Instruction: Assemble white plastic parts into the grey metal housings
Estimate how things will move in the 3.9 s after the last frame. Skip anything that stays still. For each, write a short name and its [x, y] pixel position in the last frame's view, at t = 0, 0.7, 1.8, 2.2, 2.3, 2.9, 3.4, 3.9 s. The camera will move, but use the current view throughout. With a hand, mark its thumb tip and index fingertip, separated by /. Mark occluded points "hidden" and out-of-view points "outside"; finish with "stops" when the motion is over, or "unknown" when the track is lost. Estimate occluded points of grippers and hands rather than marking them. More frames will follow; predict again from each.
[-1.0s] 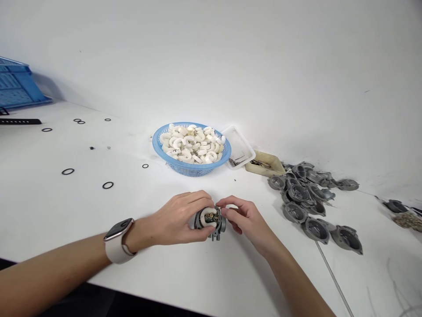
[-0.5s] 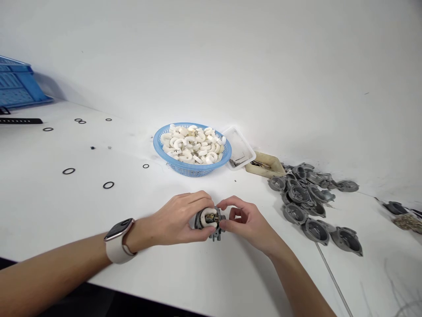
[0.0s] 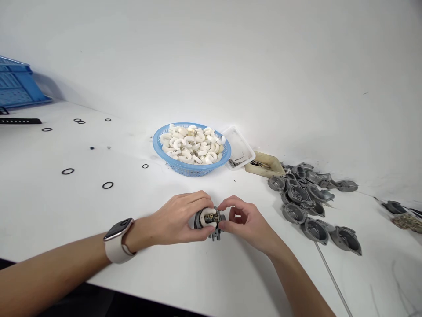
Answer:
left hand: [212, 227]/[213, 214] [212, 228]/[214, 214] [215, 228]/[213, 217] [215, 228]/[214, 217] [215, 227]/[214, 216] [213, 229]/[213, 216] [210, 235]/[209, 214] [212, 211]/[208, 207]
right hand: [219, 223]/[219, 213] [220, 225]/[220, 215] [220, 223]/[219, 214] [220, 224]/[219, 215] [219, 223]/[219, 215] [220, 224]/[219, 216] [222, 227]/[219, 211] [211, 237]/[206, 211]

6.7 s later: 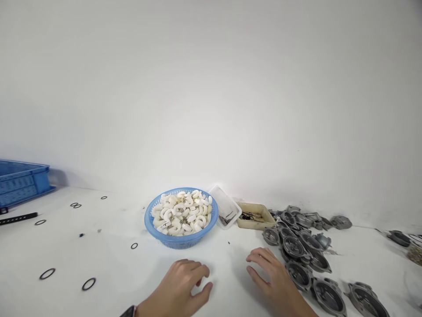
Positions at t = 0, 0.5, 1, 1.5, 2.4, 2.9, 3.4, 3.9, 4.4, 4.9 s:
right hand: [251, 264]/[247, 265] [248, 268]/[245, 268] [240, 259]/[239, 263] [240, 266]/[239, 271] [240, 268]/[239, 274] [241, 269]/[240, 276] [240, 270]/[240, 277] stops

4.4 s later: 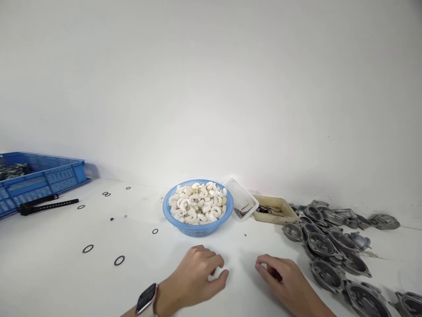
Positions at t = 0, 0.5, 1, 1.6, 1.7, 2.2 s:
left hand: [222, 269]/[218, 275] [221, 265]/[222, 266] stops

